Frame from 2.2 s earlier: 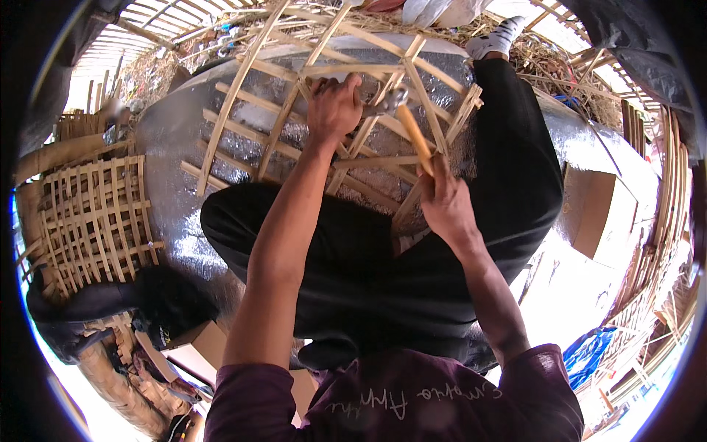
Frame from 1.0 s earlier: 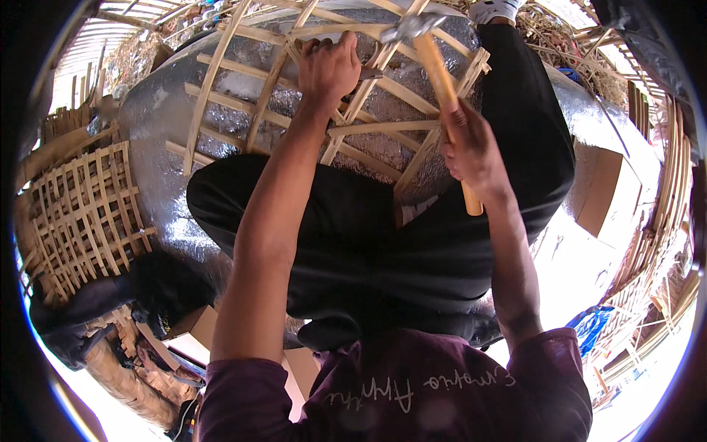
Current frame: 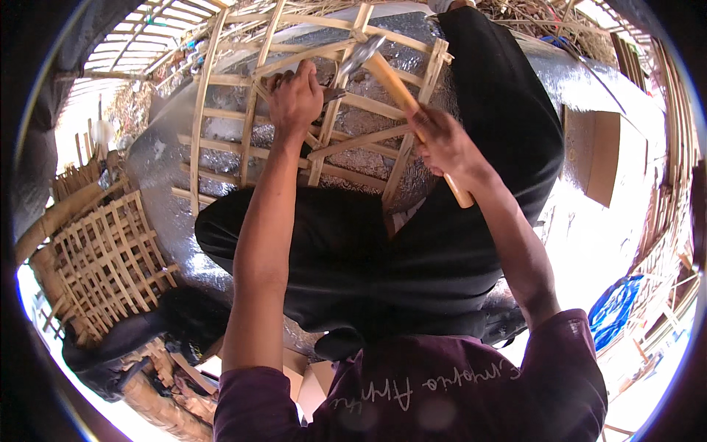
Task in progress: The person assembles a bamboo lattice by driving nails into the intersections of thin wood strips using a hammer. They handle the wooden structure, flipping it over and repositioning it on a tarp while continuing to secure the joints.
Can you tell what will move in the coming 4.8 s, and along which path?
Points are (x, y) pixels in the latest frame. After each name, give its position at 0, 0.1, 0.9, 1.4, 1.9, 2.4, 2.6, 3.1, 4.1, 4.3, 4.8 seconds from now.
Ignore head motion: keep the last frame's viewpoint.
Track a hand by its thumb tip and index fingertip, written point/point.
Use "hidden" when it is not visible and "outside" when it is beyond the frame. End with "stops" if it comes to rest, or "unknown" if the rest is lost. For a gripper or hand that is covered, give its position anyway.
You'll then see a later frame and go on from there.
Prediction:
wooden-handled claw hammer: (404, 102) (443, 91) (502, 97) (495, 95) (486, 112) (491, 153) (470, 143) (473, 139) (470, 48) (429, 30) (425, 56)
bamboo lattice panel with diamond brace: (315, 110) (313, 105) (180, 98) (177, 335) (152, 267) (108, 143) (161, 234) (229, 188) (293, 113) (286, 92) (293, 88)
left hand: (312, 74)/(311, 70) (311, 72)/(310, 69) (121, 119)/(131, 106) (94, 291)/(92, 260) (79, 242)/(78, 209) (38, 203)/(51, 200) (89, 309)/(116, 257) (175, 179)/(157, 155) (277, 256)/(276, 248) (260, 203)/(252, 196) (299, 170)/(288, 158)
right hand: (411, 108)/(410, 128) (443, 92)/(436, 119) (507, 98)/(492, 116) (499, 97)/(482, 110) (479, 125)/(468, 130) (495, 154)/(470, 164) (462, 140)/(434, 134) (440, 139)/(433, 113) (433, 72)/(433, 43) (408, 47)/(404, 33) (401, 66)/(401, 55)

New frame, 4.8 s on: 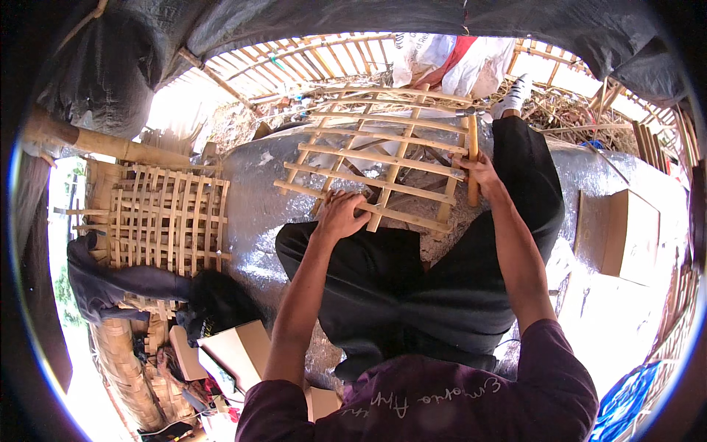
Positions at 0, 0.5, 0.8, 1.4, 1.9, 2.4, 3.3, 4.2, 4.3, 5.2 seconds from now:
left hand: (368, 214)/(362, 203) (372, 220)/(366, 209) stops

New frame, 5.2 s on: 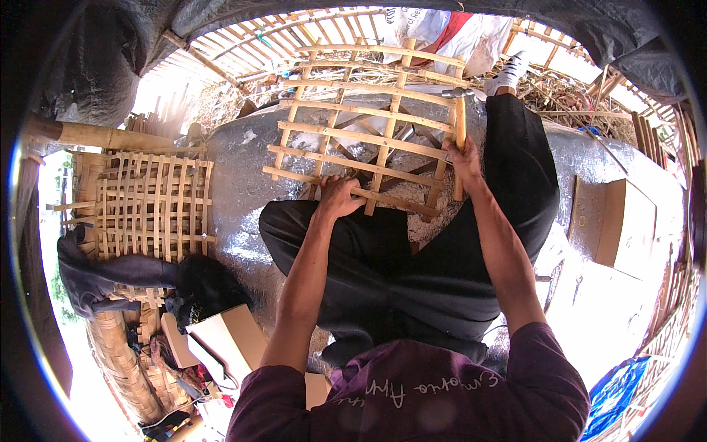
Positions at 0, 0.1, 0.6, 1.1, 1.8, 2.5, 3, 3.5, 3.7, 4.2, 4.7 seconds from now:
wooden-handled claw hammer: (461, 135) (476, 129) (460, 127) (504, 122) (485, 119) (443, 169) (435, 192) (392, 186) (355, 201) (363, 190) (409, 188)
bamboo lattice panel with diamond brace: (371, 124) (383, 116) (366, 126) (375, 81) (241, 74) (286, 197) (315, 222) stops
left hand: (364, 202)/(356, 192) (374, 196)/(366, 185) (365, 193)/(359, 181) (329, 87)/(322, 72) outside (241, 68)/(219, 80) (307, 167)/(292, 157) (315, 190)/(309, 188) (308, 189)/(304, 186) (309, 192)/(304, 183) (321, 190)/(308, 181)
right hand: (446, 142)/(449, 135) (464, 137)/(467, 134) (449, 136)/(456, 143) (487, 120)/(492, 126) (460, 123)/(470, 116) (421, 180)/(432, 172) (420, 210)/(425, 201) (387, 207)/(399, 195) (357, 219)/(369, 206) (358, 211)/(370, 200) (399, 200)/(412, 202)

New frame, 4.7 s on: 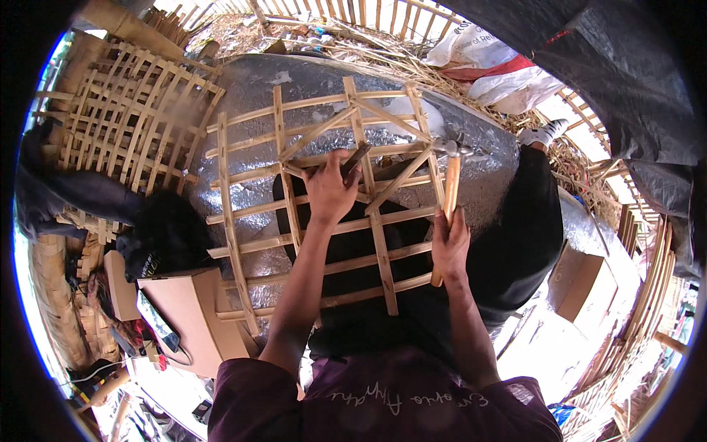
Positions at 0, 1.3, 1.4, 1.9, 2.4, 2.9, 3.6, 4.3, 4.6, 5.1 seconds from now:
wooden-handled claw hammer: (450, 202) (462, 215) (465, 214) (471, 200) (478, 181) (466, 195) (446, 205) (493, 181) (462, 175) (466, 170)
bamboo lattice panel with diamond brace: (331, 204) (359, 171) (377, 159) (400, 146) (411, 139) (406, 141) (397, 138) (408, 139) (403, 135) (402, 138)
left hand: (354, 169)/(343, 155) (384, 142)/(377, 130) (406, 130)/(402, 117) (428, 118)/(424, 111) (423, 125)/(412, 106) (416, 121)/(408, 112) (415, 130)/(399, 112) (419, 136)/(417, 131) (412, 125)/(414, 116) (409, 127)/(418, 117)
right hand: (438, 210)/(446, 215) (454, 225)/(455, 231) (457, 222)/(455, 227) (466, 194)/(461, 200) (472, 180)/(470, 186) (459, 196)/(455, 201) (437, 206)/(432, 205) (485, 202)/(491, 202) (462, 199)/(474, 182) (465, 193)/(475, 185)

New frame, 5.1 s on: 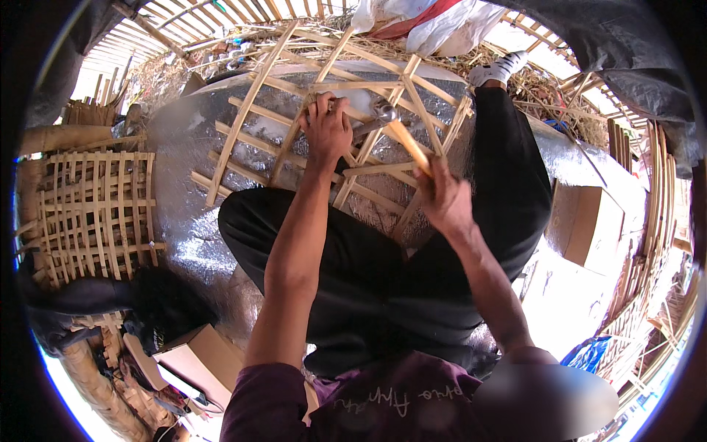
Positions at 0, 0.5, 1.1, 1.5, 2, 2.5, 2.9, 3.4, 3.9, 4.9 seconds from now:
wooden-handled claw hammer: (412, 147) (422, 145) (415, 149) (417, 140) (427, 138) (440, 138) (440, 138) (416, 148) (425, 131) (467, 135)
left hand: (341, 115)/(346, 102) (340, 117)/(347, 103) (340, 116)/(347, 102) (341, 116)/(347, 102) (342, 118)/(348, 102) (337, 116)/(337, 92) (334, 115)/(335, 92) (337, 114)/(336, 92) (335, 111)/(329, 90) (364, 138)/(354, 128)
right hand: (418, 174)/(428, 161) (431, 162)/(438, 154) (425, 162)/(435, 155) (425, 158)/(436, 153) (436, 160)/(441, 147) (441, 155)/(447, 145) (432, 156)/(441, 151) (429, 157)/(434, 149) (433, 153)/(442, 147) (467, 153)/(470, 165)

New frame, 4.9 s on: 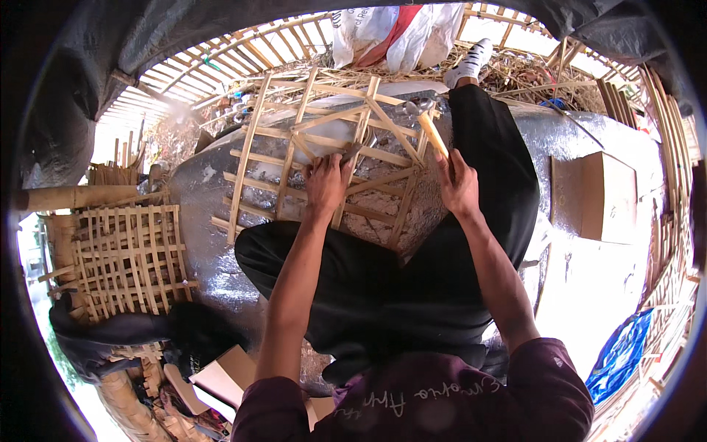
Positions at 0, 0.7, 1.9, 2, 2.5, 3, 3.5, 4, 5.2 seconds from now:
wooden-handled claw hammer: (435, 139) (428, 138) (415, 143) (415, 143) (411, 145) (409, 144) (404, 146) (404, 148) (396, 155)
left hand: (350, 165)/(339, 158) (340, 149)/(332, 159) (324, 149)/(308, 148) (324, 148)/(310, 147) (327, 154)/(320, 153) (325, 156)/(311, 150) (321, 152)/(310, 149) (324, 154)/(314, 152) (313, 159)/(315, 157)
right hand: (438, 156)/(447, 166) (432, 152)/(438, 161) (423, 156)/(430, 161) (423, 157)/(430, 162) (419, 158)/(426, 161) (419, 158)/(426, 163) (416, 160)/(423, 162) (414, 163)/(420, 161) (409, 168)/(417, 165)

